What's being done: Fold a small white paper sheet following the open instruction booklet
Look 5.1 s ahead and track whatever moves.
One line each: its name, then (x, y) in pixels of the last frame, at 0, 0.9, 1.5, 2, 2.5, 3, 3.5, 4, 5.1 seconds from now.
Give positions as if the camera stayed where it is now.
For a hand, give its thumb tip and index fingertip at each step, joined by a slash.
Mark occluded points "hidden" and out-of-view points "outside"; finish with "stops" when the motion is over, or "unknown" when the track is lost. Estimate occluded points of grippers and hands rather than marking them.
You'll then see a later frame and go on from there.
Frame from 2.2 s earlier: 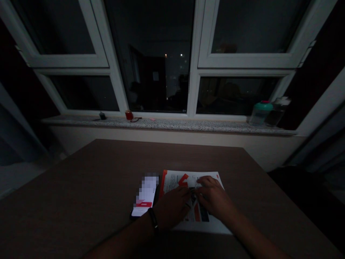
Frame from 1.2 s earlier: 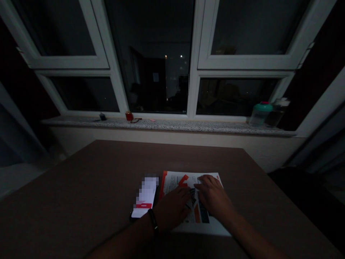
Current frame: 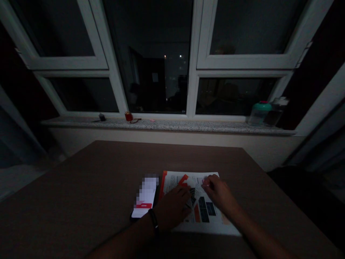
left hand: (189, 211)/(195, 195) (188, 212)/(195, 195) (189, 211)/(196, 196) (188, 211)/(195, 197) (189, 212)/(196, 196) (189, 209)/(194, 202) stops
right hand: (206, 184)/(206, 187) (196, 193)/(200, 194) (196, 206)/(199, 203) (197, 202)/(199, 200) (197, 191)/(201, 190) (197, 198)/(200, 197) (197, 195)/(200, 194) (199, 187)/(202, 188) (198, 189)/(202, 191)

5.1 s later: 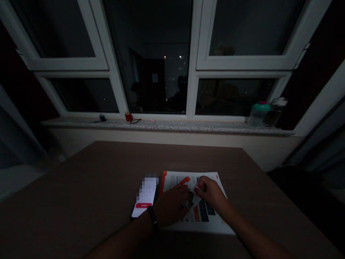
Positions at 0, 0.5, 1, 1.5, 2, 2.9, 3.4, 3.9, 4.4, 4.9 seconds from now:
left hand: (188, 211)/(193, 203) (188, 211)/(197, 197) (188, 211)/(195, 201) (189, 211)/(195, 200) (188, 211)/(193, 203) (188, 210)/(195, 200) (187, 208)/(195, 194) (185, 206)/(197, 197) (184, 205)/(195, 197) (187, 207)/(194, 195)
right hand: (198, 189)/(202, 191) (202, 183)/(206, 186) (196, 195)/(199, 194) (197, 193)/(200, 192) (199, 186)/(203, 187) (198, 185)/(202, 187) (196, 192)/(198, 192) (194, 201)/(197, 200) (195, 196)/(199, 197) (198, 189)/(201, 190)

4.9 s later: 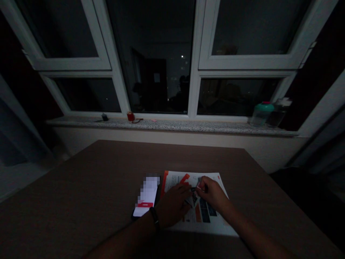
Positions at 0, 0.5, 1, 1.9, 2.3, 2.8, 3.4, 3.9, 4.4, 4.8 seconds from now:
left hand: (188, 207)/(196, 195) (191, 210)/(195, 200) (189, 210)/(195, 201) (189, 207)/(196, 195) (184, 203)/(196, 196) (183, 203)/(194, 197) (184, 206)/(195, 202) (184, 204)/(189, 193) (187, 200)/(190, 177) (184, 190)/(189, 183)
right hand: (199, 190)/(202, 190) (198, 193)/(201, 193) (198, 194)/(200, 193) (205, 183)/(205, 184) (210, 186)/(205, 185) (205, 187)/(202, 187) (200, 198)/(193, 188) (196, 198)/(196, 189) (204, 186)/(199, 180) (194, 202)/(187, 192)

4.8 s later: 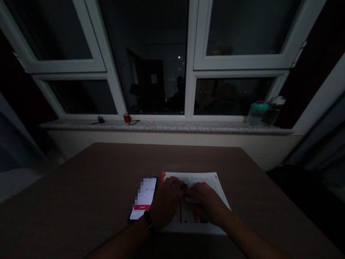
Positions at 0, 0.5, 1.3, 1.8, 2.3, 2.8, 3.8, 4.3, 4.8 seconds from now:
left hand: (181, 191)/(186, 184) (185, 202)/(187, 193) (186, 211)/(190, 190) (187, 211)/(191, 197) (187, 211)/(192, 198) (186, 214)/(190, 204) (187, 213)/(194, 200) stops
right hand: (191, 203)/(184, 194) (197, 191)/(195, 184) (193, 200)/(189, 196) (195, 203)/(189, 199) (195, 203)/(188, 199) (195, 194)/(189, 186) (195, 194)/(189, 182) stops

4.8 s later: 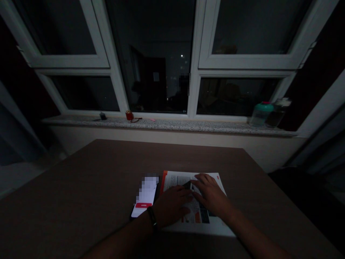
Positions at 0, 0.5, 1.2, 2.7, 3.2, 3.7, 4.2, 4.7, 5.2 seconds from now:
right hand: (194, 192)/(191, 182) (194, 195)/(191, 182) (195, 196)/(190, 182) (198, 206)/(192, 189) (203, 192)/(198, 188) (205, 189)/(204, 187) (195, 187)/(198, 188) (196, 202)/(200, 200) (196, 192)/(200, 192)

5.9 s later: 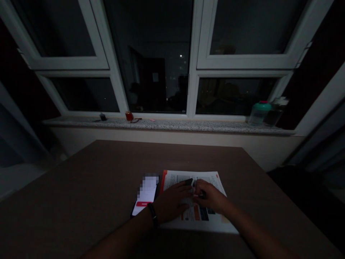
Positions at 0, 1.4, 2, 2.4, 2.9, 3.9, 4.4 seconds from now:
left hand: (187, 208)/(196, 195) (189, 206)/(195, 197) (189, 212)/(195, 202) (185, 209)/(197, 199) (182, 201)/(194, 200) (185, 204)/(190, 197) (187, 207)/(190, 198)
right hand: (196, 197)/(199, 197) (200, 181)/(203, 183) (199, 183)/(202, 185) (205, 179)/(205, 181) (202, 191)/(191, 185) (196, 204)/(190, 197) (193, 200)/(191, 194)

